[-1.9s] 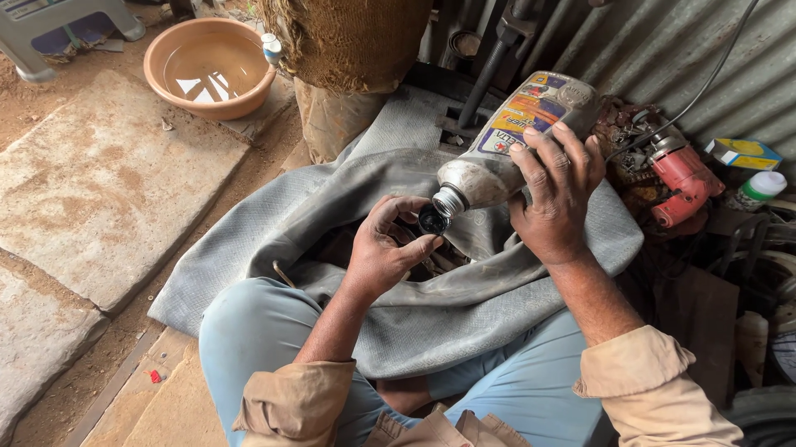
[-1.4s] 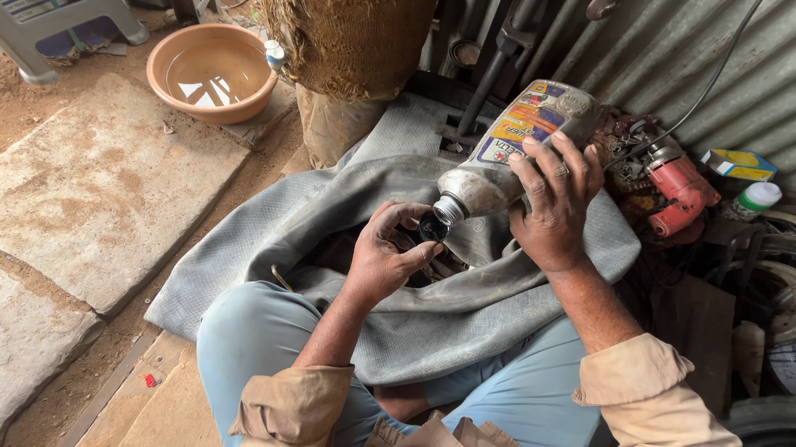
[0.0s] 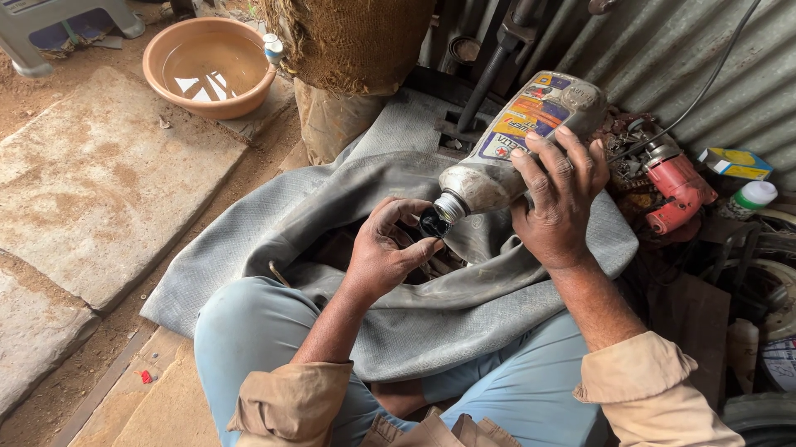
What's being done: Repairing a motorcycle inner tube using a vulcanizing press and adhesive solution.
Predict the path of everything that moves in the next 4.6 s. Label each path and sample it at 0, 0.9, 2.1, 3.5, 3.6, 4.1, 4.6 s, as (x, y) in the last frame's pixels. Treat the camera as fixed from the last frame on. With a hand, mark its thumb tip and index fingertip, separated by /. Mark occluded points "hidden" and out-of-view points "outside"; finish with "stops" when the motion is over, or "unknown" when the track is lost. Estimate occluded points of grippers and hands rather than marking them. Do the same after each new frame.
grey plastic oil bottle with colourful label: (526, 140) (526, 141) (530, 175) (574, 145) stops
small black bottle cap: (433, 222) (435, 221) (434, 219) (437, 140) (438, 141) (427, 127) hidden
left hand: (439, 248)/(432, 210) (440, 246)/(432, 210) (441, 240)/(430, 208) (435, 152)/(438, 129) (436, 151)/(440, 128) (430, 142)/(421, 118) (431, 129)/(433, 105)
right hand: (518, 185)/(514, 156) (519, 183)/(514, 155) (513, 203)/(563, 169) (549, 164)/(594, 154) stops

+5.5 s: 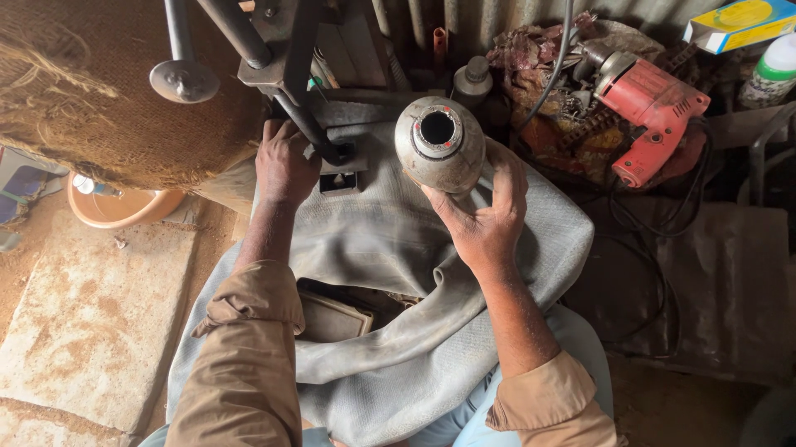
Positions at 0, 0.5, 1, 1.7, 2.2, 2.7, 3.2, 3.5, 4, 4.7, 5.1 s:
grey plastic oil bottle with colourful label: (439, 148) (439, 148) (438, 148) (413, 166) (319, 279) (319, 321) (320, 337) (299, 352) (324, 331) (310, 332) (311, 334)
small black bottle cap: hidden hidden hidden (282, 148) (229, 269) (243, 318) hidden hidden hidden (264, 332) (258, 358)
left hand: (318, 153)/(320, 136) (314, 150)/(314, 135) (312, 146)/(313, 130) (290, 157)/(264, 143) (232, 280)/(216, 252) (275, 328)/(247, 327) (276, 376)/(262, 344) (228, 364)/(206, 370) (266, 344)/(252, 334) (274, 337)/(259, 336) (260, 335)/(244, 338)
right hand: (425, 186)/(474, 142) (425, 187)/(473, 145) (425, 189)/(474, 143) (407, 206)/(449, 159) (331, 314)/(340, 256) (329, 353)/(333, 303) (315, 361)/(319, 315) (301, 377)/(293, 329) (320, 355)/(314, 307) (321, 355)/(315, 314) (320, 356)/(315, 314)

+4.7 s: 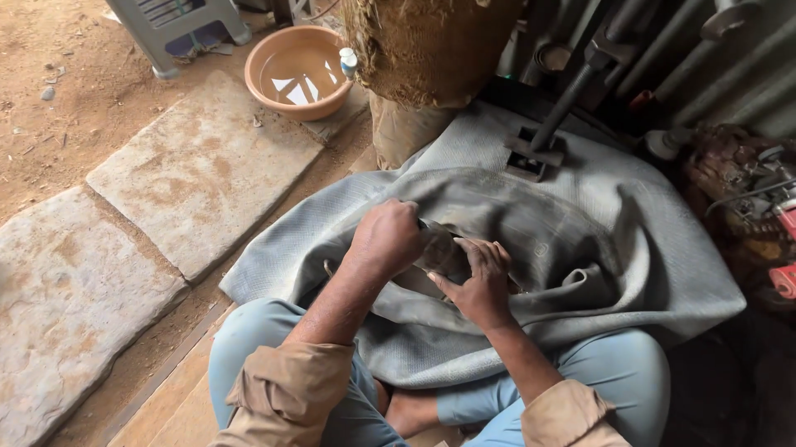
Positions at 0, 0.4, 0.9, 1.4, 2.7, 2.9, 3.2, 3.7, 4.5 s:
grey plastic oil bottle with colourful label: (442, 252) (441, 255) (441, 253) (437, 254) (454, 254) (533, 229) (757, 80) (683, 96) hidden
small black bottle cap: (420, 226) (423, 238) (420, 236) (418, 233) (438, 226) (546, 177) outside (700, 74) hidden
left hand: (429, 234)/(412, 227) (443, 220)/(419, 217) (430, 227)/(399, 217) (433, 238)/(411, 211) (445, 249)/(431, 206) (440, 223)/(418, 153) (433, 243)/(428, 184) (419, 257)/(415, 207) (430, 251)/(425, 220)
right hand: (434, 276)/(459, 240) (433, 277)/(458, 241) (434, 277)/(458, 239) (433, 277)/(457, 237) (444, 274)/(474, 238) (531, 238)/(565, 218) (730, 97)/(789, 90) (662, 86)/(740, 96) (458, 293)/(469, 281)

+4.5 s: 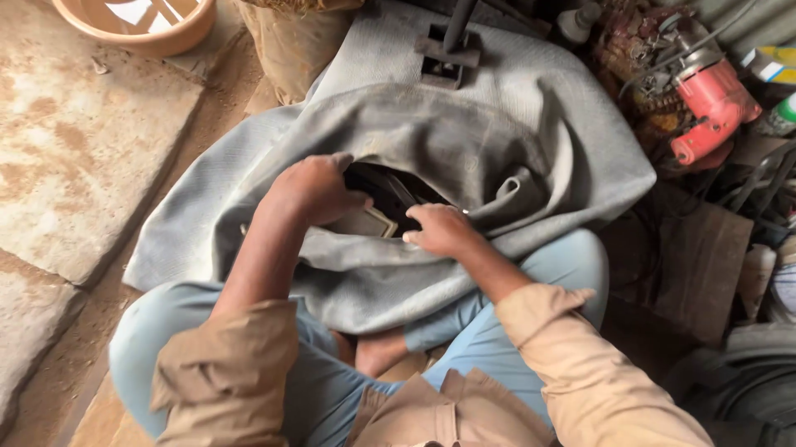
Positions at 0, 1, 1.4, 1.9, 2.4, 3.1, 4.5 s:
large grey rubber inner tube: (417, 134) (379, 127) (384, 125) (393, 131) (393, 130) (396, 129) (388, 133)
rusty rectangular metal plate: hidden (414, 203) (414, 204) (399, 205) (405, 204) (411, 209) (371, 213)
left hand: (364, 205)/(349, 168) (330, 216)/(306, 168) (335, 224)/(314, 179) (340, 224)/(321, 182) (342, 224)/(322, 182) (342, 218)/(323, 189) (340, 174)/(323, 183)
right hand: (403, 233)/(411, 217) (416, 228)/(427, 201) (422, 223)/(427, 200) (408, 214)/(411, 209) (420, 210)/(426, 209) (419, 208)/(424, 206) (406, 195)/(382, 210)

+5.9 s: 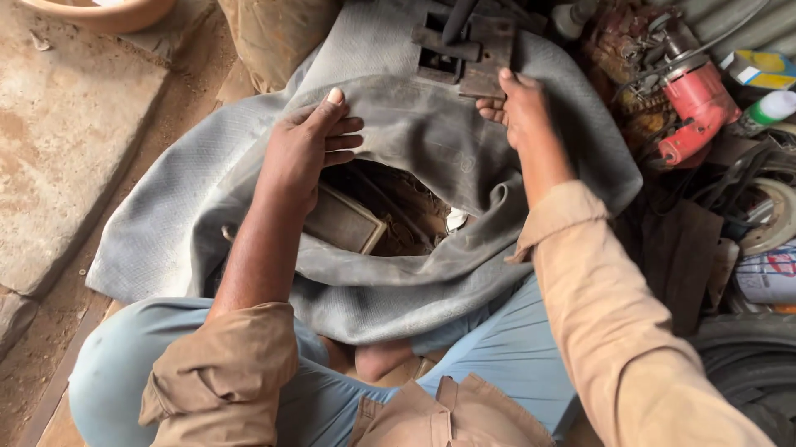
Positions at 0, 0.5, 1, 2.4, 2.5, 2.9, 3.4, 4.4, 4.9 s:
large grey rubber inner tube: (404, 130) (379, 146) (411, 138) (400, 126) (395, 126) (403, 125) (441, 138) (441, 138) (426, 145)
dark flat metal plate: hidden hidden hidden hidden hidden hidden (381, 219) (405, 163) (391, 19)
left hand: (335, 93)/(347, 106) (337, 106)/(344, 118) (340, 115)/(340, 122) (353, 178)/(341, 186) (352, 178)/(341, 186) (358, 186)/(352, 201) (384, 199)/(375, 216) (389, 161)/(394, 179) (386, 30)/(376, 27)
right hand: (506, 65)/(492, 73) (418, 186)/(427, 190) (389, 285)/(408, 287) (380, 277)/(384, 279) (379, 278)/(383, 280) (374, 259)/(387, 261) (395, 225)/(398, 229) (475, 169)/(466, 159) (392, 235)/(388, 229)

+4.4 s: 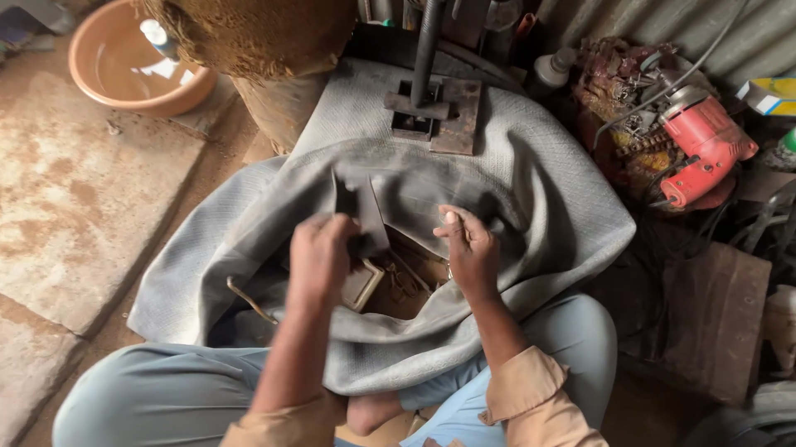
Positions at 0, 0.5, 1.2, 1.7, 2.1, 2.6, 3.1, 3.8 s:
large grey rubber inner tube: (410, 189) (404, 197) (375, 179) (379, 202) (367, 200) (371, 194) (408, 200) (392, 185)
dark flat metal plate: (363, 217) (366, 92) (371, 102) stops
left hand: (348, 216)/(358, 231) (363, 102)/(357, 99) (330, 215)/(320, 216) (367, 276)/(357, 267) (371, 267)/(355, 256) (344, 264)/(332, 258) (345, 194)/(323, 177) (358, 133)/(337, 110)
right hand: (445, 218)/(439, 209) (374, 283)/(374, 277) (381, 327)/(391, 324) (372, 383)/(378, 374) (370, 370)/(377, 364) (363, 377)/(379, 365) (369, 405)/(390, 388) (427, 149)/(475, 108)

